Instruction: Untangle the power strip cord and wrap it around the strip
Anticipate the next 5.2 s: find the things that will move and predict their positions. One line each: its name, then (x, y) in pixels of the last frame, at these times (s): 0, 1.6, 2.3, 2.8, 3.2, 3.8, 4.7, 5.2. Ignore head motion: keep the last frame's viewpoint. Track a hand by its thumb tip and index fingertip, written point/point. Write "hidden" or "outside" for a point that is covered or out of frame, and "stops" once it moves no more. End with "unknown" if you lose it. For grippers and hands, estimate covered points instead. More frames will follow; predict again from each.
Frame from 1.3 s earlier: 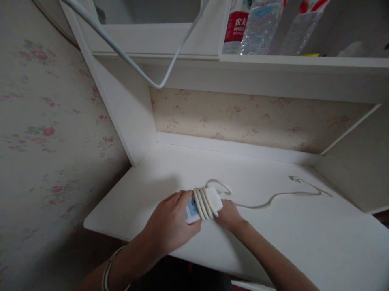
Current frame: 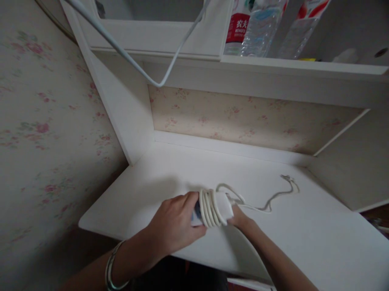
white and blue power strip with cord: (207, 209) (201, 189) (220, 227) (213, 198) (202, 187) (203, 194) (214, 205) (208, 193)
left hand: (199, 222)/(199, 203) (191, 198)/(192, 189) (208, 234)/(209, 221) (200, 206)/(199, 196) (188, 191)/(194, 187) (192, 200)/(196, 192) (199, 214)/(202, 199) (197, 203)/(198, 194)
right hand: (209, 194)/(211, 209) (207, 204)/(211, 213) (205, 189)/(215, 197) unknown

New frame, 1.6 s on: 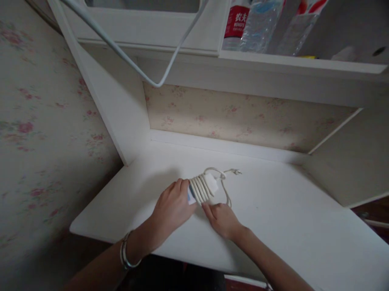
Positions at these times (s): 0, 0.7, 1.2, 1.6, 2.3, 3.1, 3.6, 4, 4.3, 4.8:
white and blue power strip with cord: (198, 189) (218, 229) (210, 200) (200, 187) (201, 195) (212, 206) (206, 194) (208, 220) (208, 223) (199, 206)
left hand: (188, 199)/(189, 190) (206, 236)/(207, 222) (198, 208)/(197, 198) (185, 192)/(191, 188) (189, 201)/(193, 193) (196, 217)/(199, 200) (194, 204)/(196, 195) (200, 223)/(203, 215) (202, 230)/(204, 215) (196, 212)/(199, 208)
right hand: (204, 205)/(209, 213) (203, 190)/(213, 198) unknown

